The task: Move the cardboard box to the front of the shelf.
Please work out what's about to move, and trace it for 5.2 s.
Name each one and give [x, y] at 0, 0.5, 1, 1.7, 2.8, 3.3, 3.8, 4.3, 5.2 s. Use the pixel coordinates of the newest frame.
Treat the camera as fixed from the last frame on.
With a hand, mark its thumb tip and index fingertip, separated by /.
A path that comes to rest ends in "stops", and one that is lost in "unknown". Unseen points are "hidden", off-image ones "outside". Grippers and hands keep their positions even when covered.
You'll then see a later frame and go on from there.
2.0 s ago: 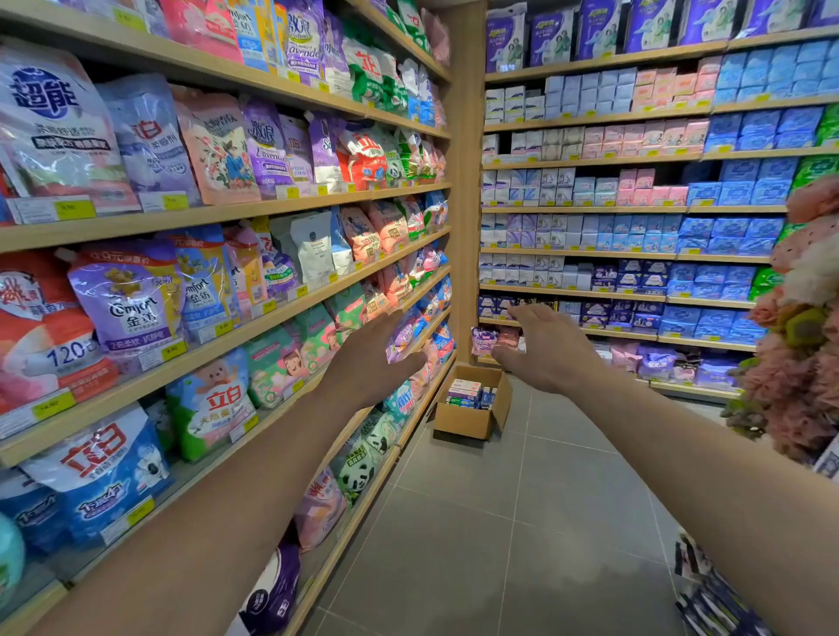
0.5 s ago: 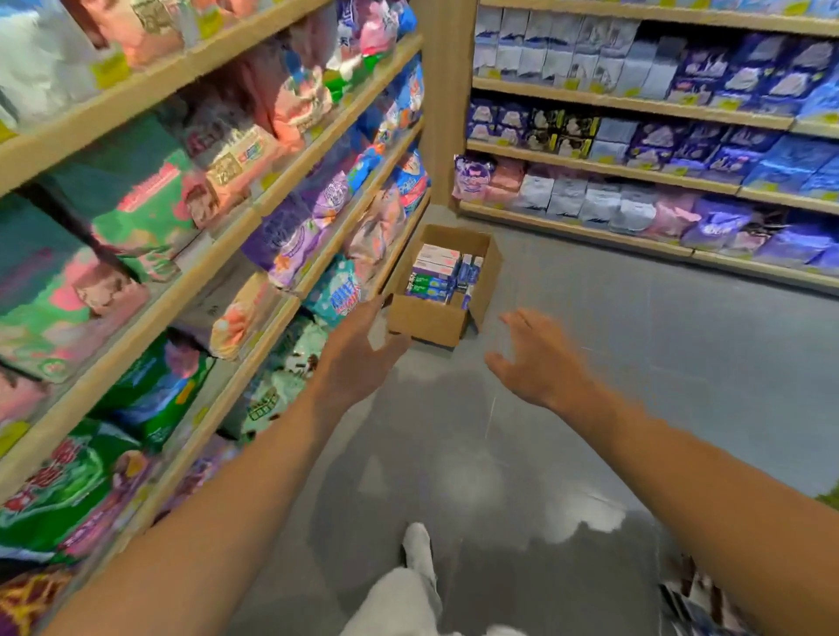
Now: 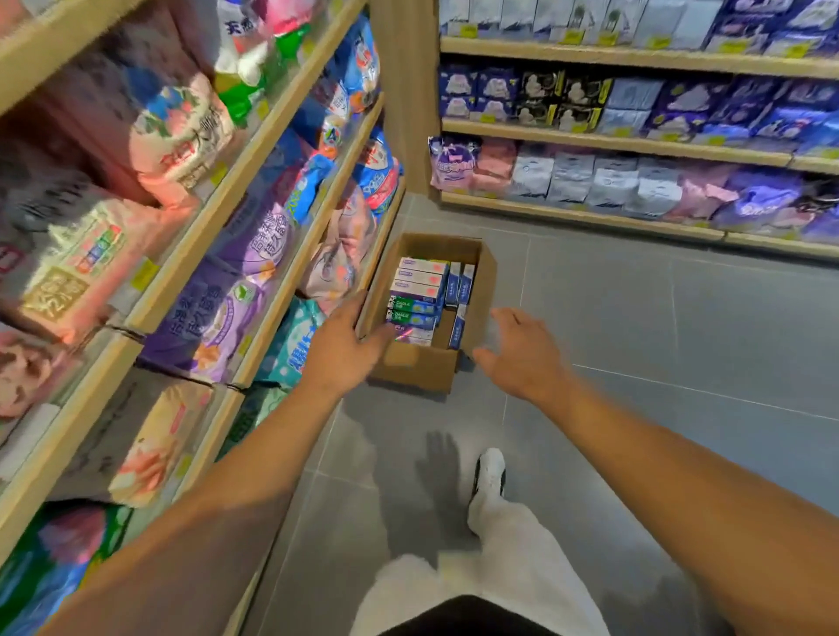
open cardboard box: [427, 312] [427, 312] [427, 312] [428, 304] [430, 300] [442, 301] [474, 442] outside hidden
white toothpaste box: [414, 288] [414, 288] [414, 288] [415, 287] [418, 267] [437, 248] [502, 363] outside hidden
white toothpaste box: [418, 277] [418, 277] [418, 277] [418, 275] [423, 250] [451, 226] [536, 343] outside hidden
white toothpaste box: [422, 265] [422, 265] [422, 265] [422, 264] [428, 238] [463, 210] [565, 327] outside hidden
left hand: [392, 321]/[375, 289] [378, 228]/[369, 218] [386, 266]/[380, 255] [399, 291]/[392, 264] [380, 270]/[388, 243] [398, 235]/[411, 207] [459, 324]/[494, 282] outside unknown
right hand: [473, 346]/[492, 312] [441, 248]/[458, 238] [438, 280]/[453, 274] [462, 304]/[474, 280] [476, 295]/[491, 268] [499, 315]/[531, 283] [550, 545]/[629, 520] outside unknown

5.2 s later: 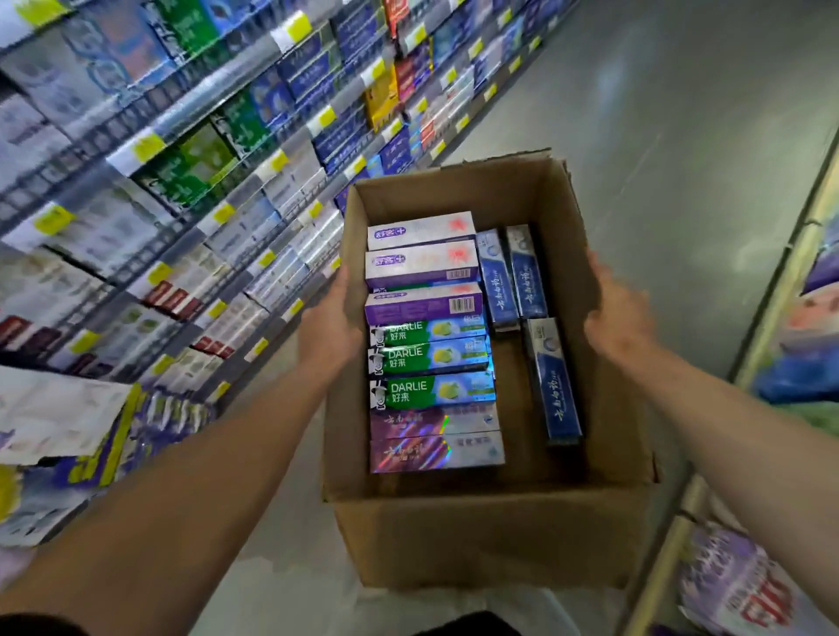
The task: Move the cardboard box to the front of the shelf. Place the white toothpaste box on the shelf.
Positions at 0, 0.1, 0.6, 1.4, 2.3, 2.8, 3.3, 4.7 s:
open cardboard box: [482, 367] [491, 325] [522, 182] [496, 149] [471, 196] stops
white toothpaste box: [423, 303] [441, 260] [499, 118] [494, 100] [472, 163] [467, 165] [466, 163] [452, 147]
white toothpaste box: [421, 261] [441, 221] [505, 88] [504, 81] [480, 151] [476, 152] [473, 148] [475, 155]
white toothpaste box: [419, 229] [440, 203] [497, 102] [505, 100] [488, 153] stops
left hand: [355, 322]/[342, 258] [380, 269]/[369, 211] [447, 123]/[449, 80] [460, 104]/[470, 75] [447, 161]/[455, 142] [441, 163]/[450, 143] [457, 157]/[458, 152] [445, 137]/[442, 142]
right hand: [599, 316]/[595, 246] [601, 281]/[601, 212] [612, 152]/[624, 103] [553, 137]/[572, 108] [508, 196]/[526, 176] [494, 199]/[516, 181] [475, 176]/[478, 171] [486, 179]/[493, 164]

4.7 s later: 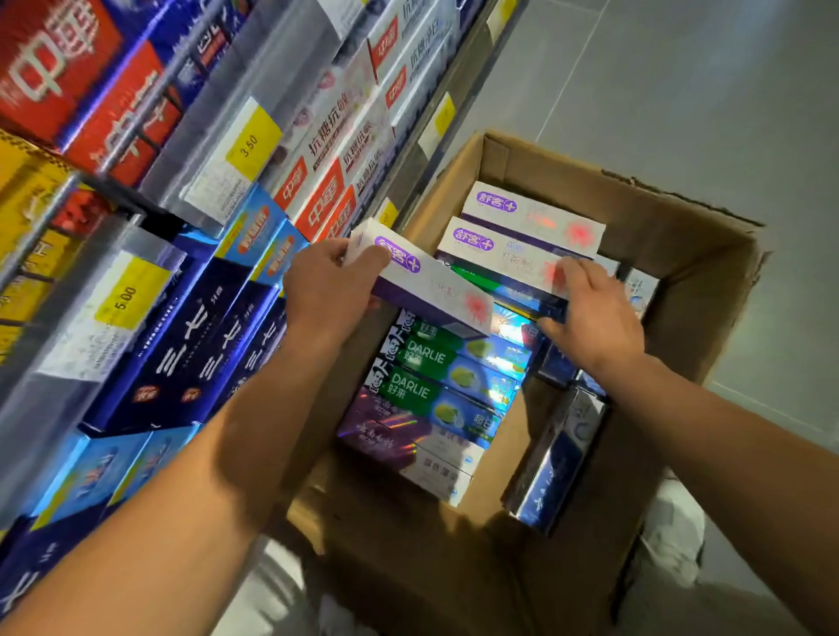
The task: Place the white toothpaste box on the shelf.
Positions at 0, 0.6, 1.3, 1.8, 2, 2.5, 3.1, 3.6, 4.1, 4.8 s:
white toothpaste box: [422, 279] [409, 295] hidden hidden hidden hidden hidden hidden hidden hidden
white toothpaste box: [502, 257] [527, 234] hidden hidden hidden hidden hidden hidden hidden hidden
left hand: [387, 247]/[382, 260] [373, 282]/[359, 276] unknown
right hand: [542, 323]/[562, 271] [567, 303]/[590, 259] unknown

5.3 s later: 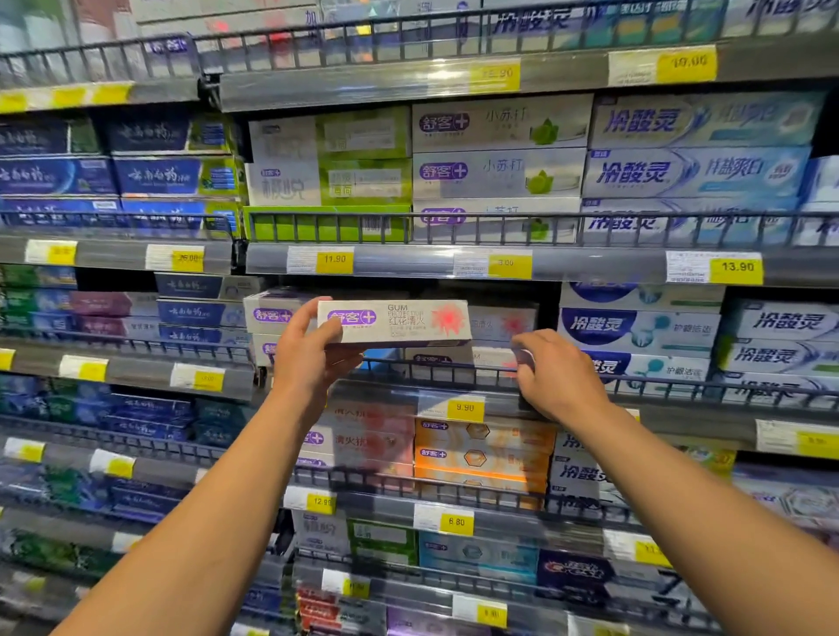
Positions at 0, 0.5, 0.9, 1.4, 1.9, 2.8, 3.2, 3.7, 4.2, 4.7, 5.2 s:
white toothpaste box: [395, 321] [473, 313] [480, 325] [476, 329] [471, 328] hidden hidden hidden hidden hidden hidden
left hand: [339, 329]/[338, 305] [420, 314]/[415, 283] [423, 323]/[410, 288] [429, 342]/[411, 302] [419, 347]/[410, 312] outside outside outside outside outside outside
right hand: [520, 361]/[513, 337] [528, 324]/[541, 289] [532, 331]/[543, 302] [523, 348]/[538, 311] [512, 356]/[536, 306] outside outside outside outside outside outside

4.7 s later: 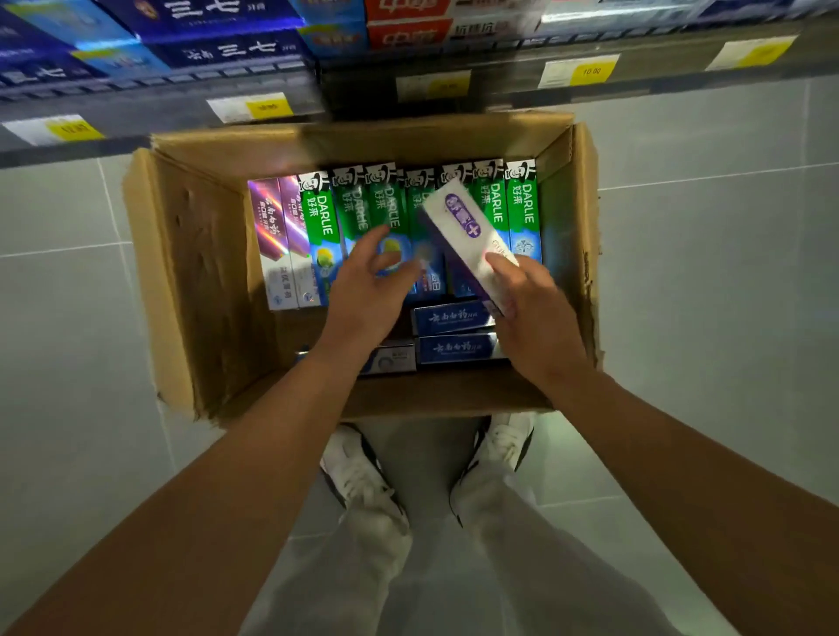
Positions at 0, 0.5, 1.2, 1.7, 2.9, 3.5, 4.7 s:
white toothpaste box: [475, 243] [313, 613] hidden hidden hidden hidden hidden
left hand: [421, 261]/[389, 224] [95, 595]/[117, 446] unknown
right hand: [491, 307]/[490, 259] outside/[446, 548] unknown

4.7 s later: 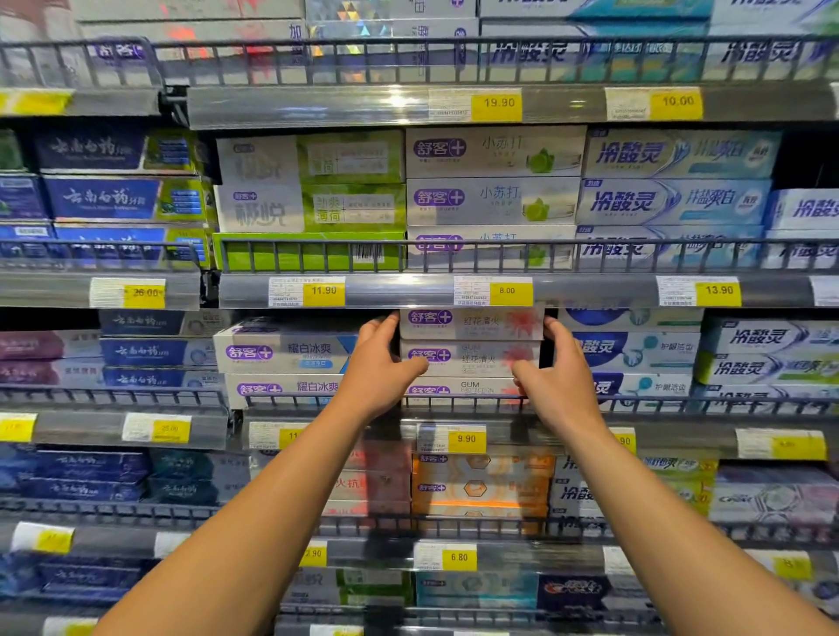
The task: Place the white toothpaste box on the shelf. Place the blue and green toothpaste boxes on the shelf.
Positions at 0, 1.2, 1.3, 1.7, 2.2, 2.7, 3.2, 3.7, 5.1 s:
left hand: [426, 358]/[396, 309] outside outside outside outside outside outside outside outside
right hand: [514, 357]/[544, 314] outside outside outside outside outside outside outside outside

